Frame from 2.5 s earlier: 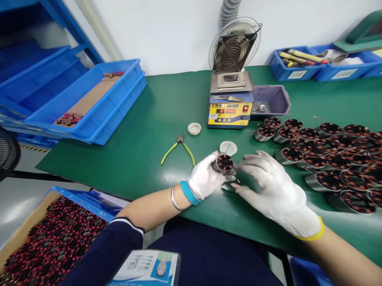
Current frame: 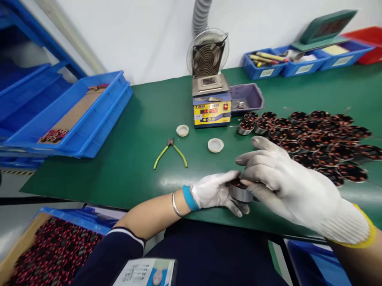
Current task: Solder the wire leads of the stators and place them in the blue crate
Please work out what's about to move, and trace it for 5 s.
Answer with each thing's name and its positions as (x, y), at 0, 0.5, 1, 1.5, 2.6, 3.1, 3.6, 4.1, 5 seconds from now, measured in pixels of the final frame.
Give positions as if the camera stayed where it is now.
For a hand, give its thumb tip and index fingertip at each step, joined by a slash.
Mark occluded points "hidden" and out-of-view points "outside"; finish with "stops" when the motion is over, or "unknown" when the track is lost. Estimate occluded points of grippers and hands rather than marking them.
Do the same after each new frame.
metal stator with copper windings: (241, 190) (222, 172) (224, 176) (218, 172) (237, 201) (241, 199) (237, 181) (219, 168) (232, 146)
left hand: (238, 166)/(250, 188) (221, 154)/(232, 164) (229, 159)/(228, 168) (219, 157)/(219, 162) unknown
right hand: (245, 180)/(242, 181) (231, 166)/(226, 160) (252, 150)/(255, 153) (232, 172)/(229, 172) (236, 190)/(239, 193) (241, 193)/(245, 194) (248, 181)/(251, 184) (219, 176)/(217, 158) (232, 147)/(236, 139)

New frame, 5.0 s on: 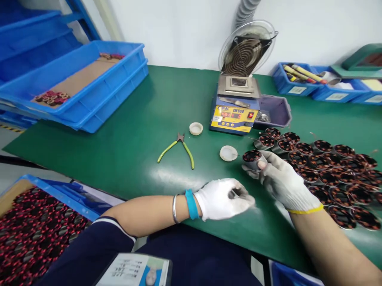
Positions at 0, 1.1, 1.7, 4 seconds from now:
metal stator with copper windings: (252, 160) (248, 151) (264, 60) hidden
left hand: (255, 202)/(246, 196) (256, 217)/(251, 201) (252, 216)/(250, 198) (249, 212)/(245, 198)
right hand: (255, 162)/(256, 153) (241, 157)/(249, 143) (253, 69)/(269, 52) unknown

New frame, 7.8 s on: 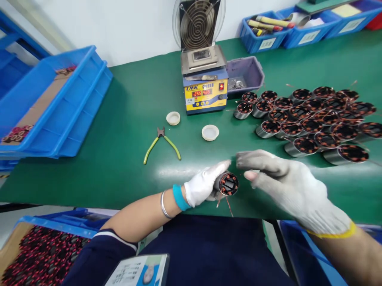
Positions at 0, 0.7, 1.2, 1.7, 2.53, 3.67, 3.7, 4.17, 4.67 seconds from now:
metal stator with copper windings: hidden (240, 184) (240, 185) (229, 178) (217, 162) (234, 178) (230, 177) (228, 178) (224, 174)
right hand: (247, 169)/(243, 165) (251, 182)/(245, 180) (255, 176)/(252, 178) (248, 178)/(249, 176) (228, 169)/(228, 172) (246, 197)/(244, 196) (247, 196)/(246, 195) (246, 190)/(247, 191) (266, 162)/(262, 161)

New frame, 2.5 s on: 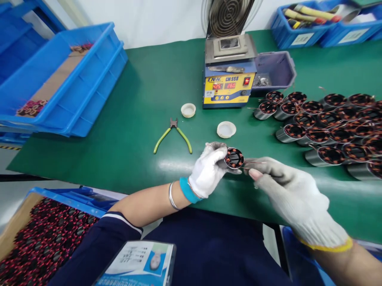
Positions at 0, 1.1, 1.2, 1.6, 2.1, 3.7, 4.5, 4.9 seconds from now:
metal stator with copper windings: (232, 160) (251, 179) (247, 177) (242, 177) (237, 173) (258, 198) (243, 169) (247, 171)
left hand: (224, 151)/(223, 147) (245, 157)/(248, 169) (235, 148)/(236, 164) (227, 143)/(236, 161) (236, 149)/(250, 170) (249, 160)/(265, 183) (246, 155)/(250, 162) (263, 162)/(249, 158)
right hand: (247, 168)/(245, 171) (269, 198)/(267, 197) (271, 198)/(270, 197) (270, 192)/(273, 193) (295, 166)/(290, 163) (277, 199)/(279, 201) (265, 174)/(269, 161) (313, 151)/(319, 160)

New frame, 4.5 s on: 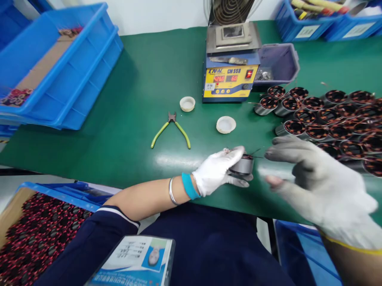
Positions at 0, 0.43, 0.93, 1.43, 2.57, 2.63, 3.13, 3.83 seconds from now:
metal stator with copper windings: (242, 164) (246, 166) (255, 152) (275, 163) (257, 120) (259, 121) (260, 116) (273, 138)
left hand: (246, 150)/(249, 157) (263, 157)/(248, 153) (266, 177)/(253, 148) (256, 165)/(255, 140) (260, 181)/(236, 177) (261, 181)/(235, 177) (260, 182)/(238, 177) (237, 145)/(240, 152)
right hand: (265, 169)/(268, 156) (315, 146)/(319, 155) (243, 158)/(253, 140) (289, 150)/(260, 152) (261, 115)/(258, 113) (266, 115)/(263, 112) (248, 124)/(264, 104) (273, 144)/(274, 119)

